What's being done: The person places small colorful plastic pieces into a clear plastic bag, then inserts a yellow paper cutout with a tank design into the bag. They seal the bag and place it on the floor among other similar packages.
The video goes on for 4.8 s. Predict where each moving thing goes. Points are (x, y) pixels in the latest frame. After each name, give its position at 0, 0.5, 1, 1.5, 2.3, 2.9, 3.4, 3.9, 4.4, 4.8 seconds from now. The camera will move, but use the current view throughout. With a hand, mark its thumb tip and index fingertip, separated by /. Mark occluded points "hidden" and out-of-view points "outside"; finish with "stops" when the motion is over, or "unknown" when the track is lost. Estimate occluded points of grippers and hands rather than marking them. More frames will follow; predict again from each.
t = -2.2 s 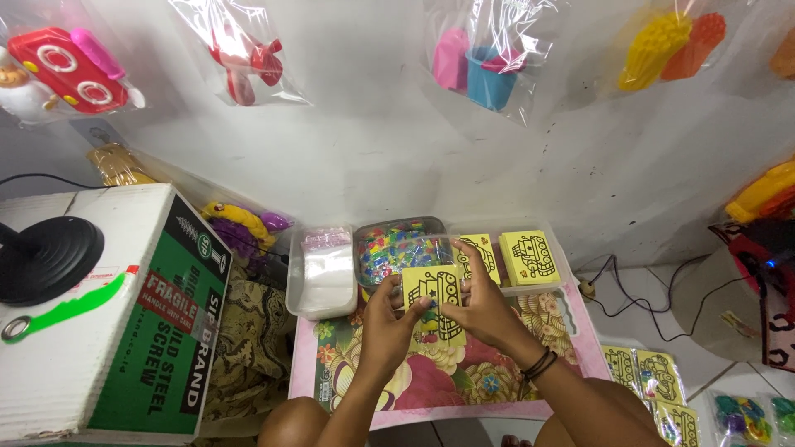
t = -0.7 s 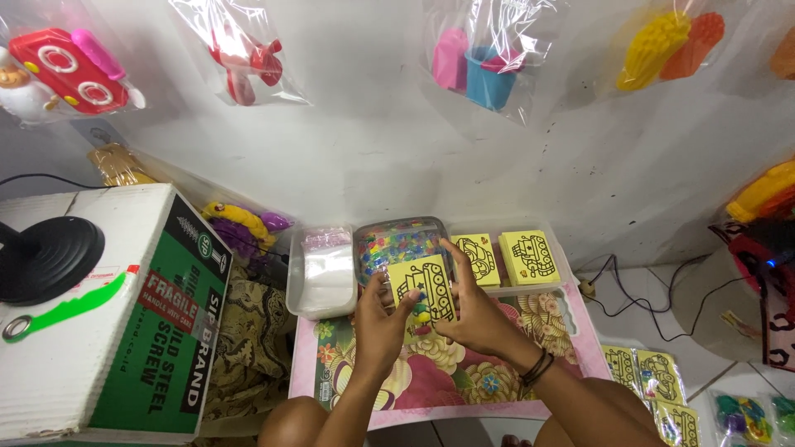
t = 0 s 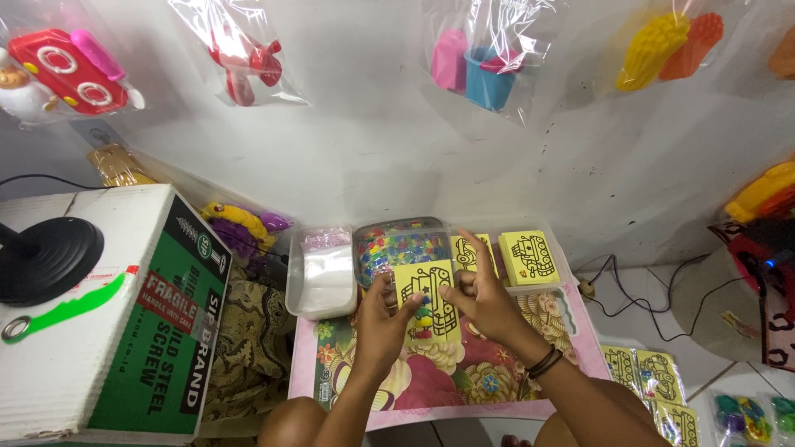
clear packet with yellow picture card and colorful pieces: (427, 304) (430, 305) (425, 308) (429, 303) (432, 305) (430, 300) (424, 299) (430, 296) (413, 281) (414, 283)
left hand: (420, 298)/(403, 273) (397, 284)/(392, 260) (398, 290)/(389, 256) (395, 284)/(400, 278) (400, 286)/(409, 289) (399, 283)/(408, 283) (431, 308)/(404, 273) (422, 306)/(413, 278) (412, 295)/(391, 271) (414, 297)/(393, 274)
right hand: (443, 288)/(463, 228) (452, 285)/(464, 229) (446, 293)/(436, 243) (448, 290)/(445, 285) (453, 284)/(450, 279) (453, 281)/(452, 279) (449, 283)/(448, 281) (457, 279)/(455, 277) (443, 319)/(440, 266) (448, 319)/(443, 257)

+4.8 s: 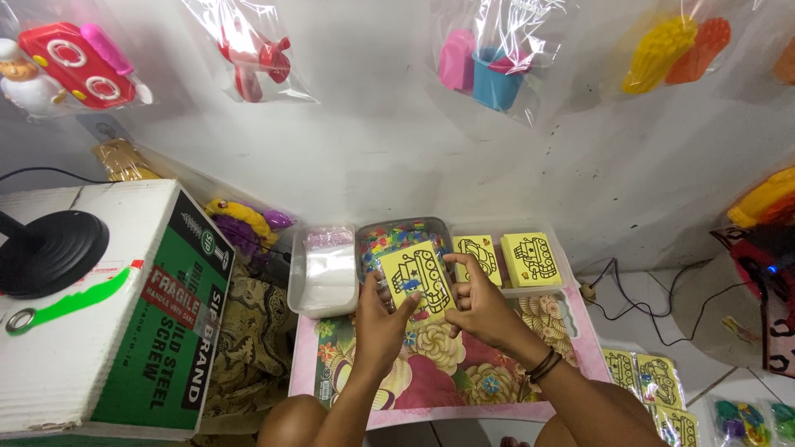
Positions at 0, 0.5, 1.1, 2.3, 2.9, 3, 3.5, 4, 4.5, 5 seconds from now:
clear packet with yellow picture card and colorful pieces: (416, 282) (417, 283) (420, 285) (432, 304) (434, 307) (436, 308) (440, 316) (439, 316) (431, 306) (434, 309)
left hand: (416, 296)/(396, 273) (418, 297)/(395, 271) (420, 299)/(401, 275) (426, 304)/(423, 290) (428, 302)/(426, 292) (430, 303)/(428, 295) (418, 295)/(407, 270) (419, 294)/(406, 276) (407, 288)/(410, 279) (412, 291)/(414, 281)
right hand: (451, 319)/(446, 257) (448, 323)/(441, 255) (454, 323)/(442, 257) (461, 281)/(454, 277) (464, 277)/(461, 253) (464, 277)/(461, 252) (464, 278)/(460, 255) (472, 276)/(465, 251) (460, 312)/(453, 235) (454, 303)/(449, 239)

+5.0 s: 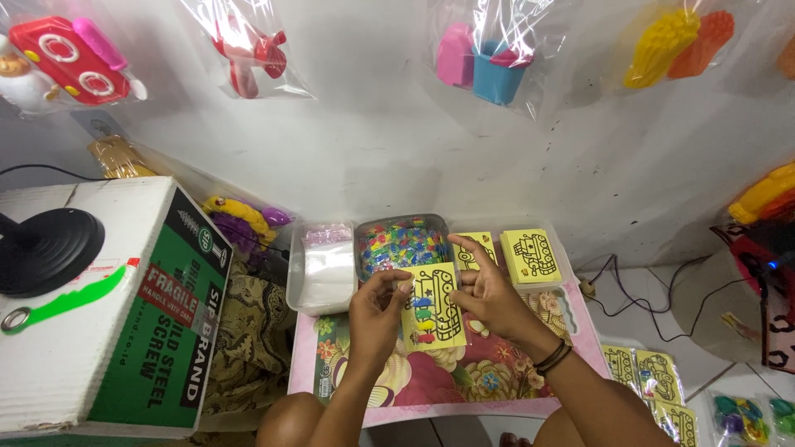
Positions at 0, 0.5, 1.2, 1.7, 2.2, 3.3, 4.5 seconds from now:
left hand: (411, 288)/(412, 279) (411, 288)/(411, 279) (402, 281)/(402, 272) (402, 283)/(402, 274) (407, 285)/(407, 276) (416, 289)/(417, 281) (409, 285)/(408, 261)
right hand: (453, 300)/(448, 236) (451, 300)/(448, 237) (450, 330)/(436, 240) (453, 329)/(436, 239) (450, 305)/(456, 229) (455, 317)/(449, 234) (456, 281)/(453, 238)

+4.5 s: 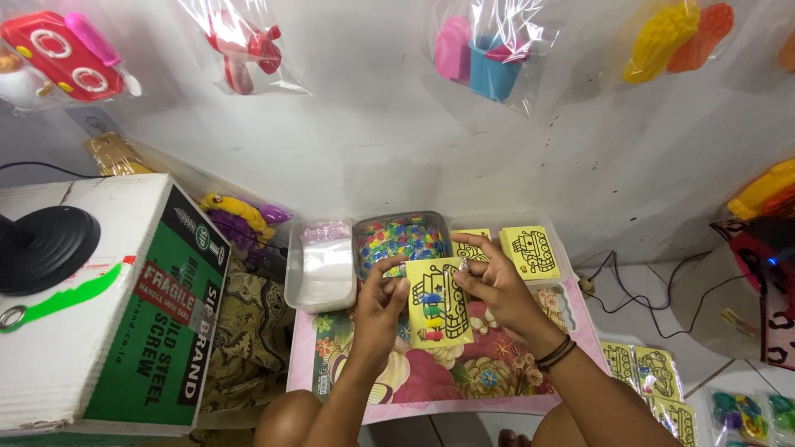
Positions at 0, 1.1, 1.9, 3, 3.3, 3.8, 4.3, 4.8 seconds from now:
clear packet with yellow picture card and colorful pieces: (440, 303) (436, 299) (430, 295) (441, 288) (443, 285) (444, 286) (462, 272) (515, 252)
left hand: (407, 283)/(406, 259) (410, 288)/(406, 258) (402, 280)/(394, 263) (410, 290)/(418, 296) (407, 289)/(415, 296) (408, 288)/(414, 300) (397, 284)/(403, 293) (408, 291)/(405, 293)
right hand: (454, 278)/(451, 236) (456, 277)/(449, 250) (449, 275)/(453, 275) (455, 264)/(462, 270) (459, 262)/(467, 265) (463, 263)/(468, 265) (479, 249)/(484, 251) (536, 229)/(532, 228)

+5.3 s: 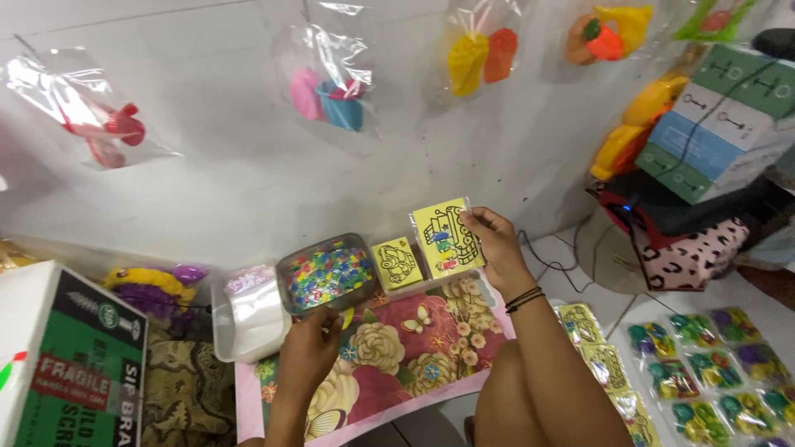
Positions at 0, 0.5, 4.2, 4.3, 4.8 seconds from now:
clear packet with yellow picture card and colorful pieces: (448, 238) (582, 298) hidden hidden hidden
left hand: (339, 326)/(336, 323) (336, 333)/(333, 327) (336, 346)/(334, 335) (344, 345)/(342, 338) (263, 281)/(265, 278)
right hand: (465, 219)/(462, 216) (605, 289)/(604, 288) (556, 293)/(557, 285) (542, 283)/(539, 277) (384, 329)/(408, 327)

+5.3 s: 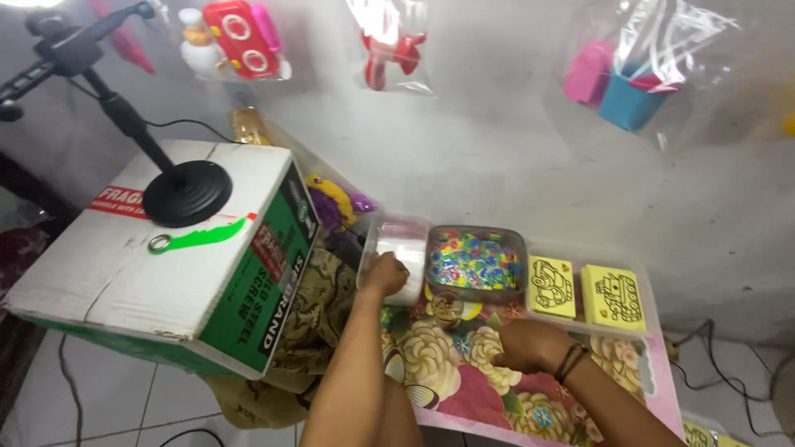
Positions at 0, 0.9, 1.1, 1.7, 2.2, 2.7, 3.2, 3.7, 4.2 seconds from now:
empty clear plastic bag: hidden (385, 259) (388, 254) (514, 287) (504, 297) (494, 306) (491, 307) (497, 312) (492, 314)
left hand: (400, 275)/(403, 274) (396, 262)/(390, 268) (405, 253)/(399, 257) (509, 301)/(512, 299) (498, 292)/(495, 249) (477, 289)/(475, 292) (479, 286)/(465, 292) (487, 296)/(475, 304) (481, 284)/(474, 293)
right hand: (496, 363)/(523, 363) (502, 364)/(526, 359) (497, 340)/(538, 356) (549, 267)/(539, 283) (544, 279)/(533, 283) (542, 283)/(535, 282) (550, 272)/(544, 274) (534, 294)/(522, 299) (548, 281)/(518, 311)

